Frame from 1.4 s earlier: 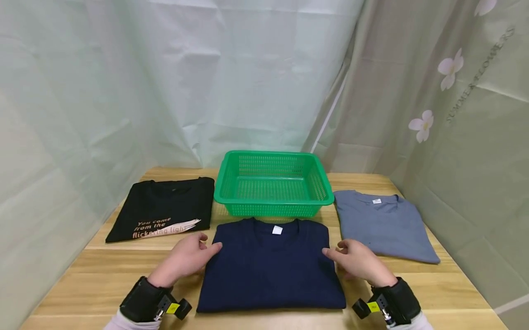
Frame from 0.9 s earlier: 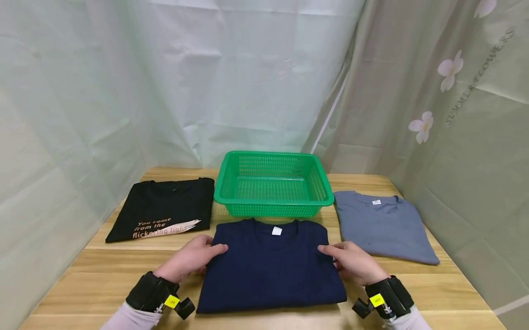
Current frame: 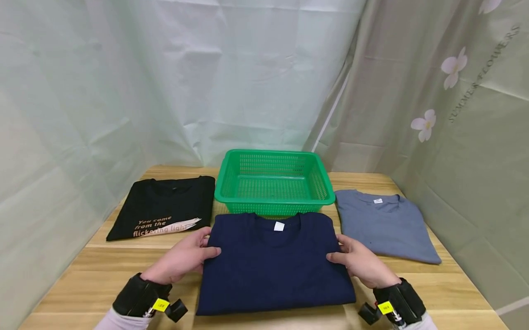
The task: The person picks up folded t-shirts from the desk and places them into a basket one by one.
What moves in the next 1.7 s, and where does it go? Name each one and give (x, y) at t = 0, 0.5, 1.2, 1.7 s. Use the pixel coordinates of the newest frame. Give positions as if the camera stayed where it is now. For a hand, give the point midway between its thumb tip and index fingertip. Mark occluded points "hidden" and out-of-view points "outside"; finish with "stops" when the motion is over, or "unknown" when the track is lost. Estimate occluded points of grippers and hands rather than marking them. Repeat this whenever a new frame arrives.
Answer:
navy folded t-shirt: (275, 262) (277, 259) (276, 235) (276, 215)
left hand: (213, 242) (211, 236) (209, 215) (210, 200)
right hand: (320, 246) (329, 240) (322, 220) (318, 205)

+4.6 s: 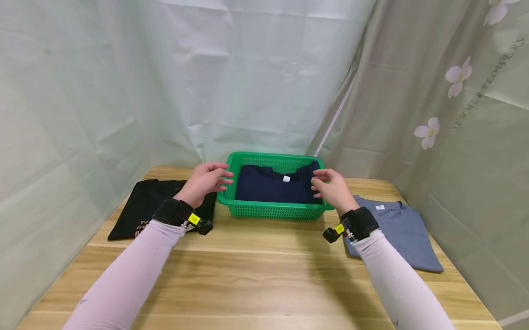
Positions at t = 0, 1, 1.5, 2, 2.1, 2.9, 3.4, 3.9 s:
black printed folded t-shirt: (155, 203) (155, 203) (155, 203) (170, 208) (170, 208) (173, 218) (173, 227) (168, 238)
left hand: (218, 168) (149, 204) (120, 201) (131, 200) (134, 202) (136, 215) (133, 225) (130, 232)
right hand: (304, 176) (236, 220) (202, 238) (192, 228) (191, 229) (191, 244) (191, 259) (190, 272)

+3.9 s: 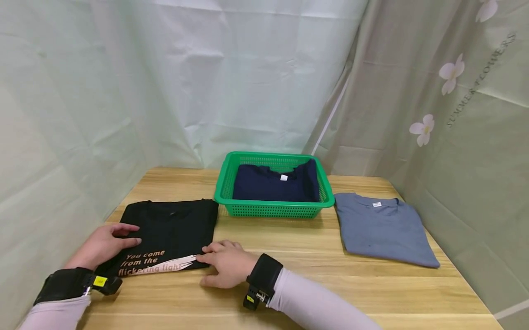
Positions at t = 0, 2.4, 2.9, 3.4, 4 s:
black printed folded t-shirt: (163, 236) (145, 240) (147, 229) (185, 215) hidden
right hand: (188, 272) (193, 221) (196, 202) (225, 191) unknown

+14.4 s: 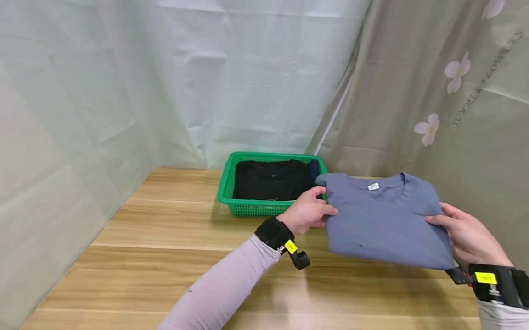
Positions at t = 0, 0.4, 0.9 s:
gray-blue folded t-shirt: (384, 220) (355, 211) (325, 204)
left hand: (328, 203) (302, 195) (276, 188)

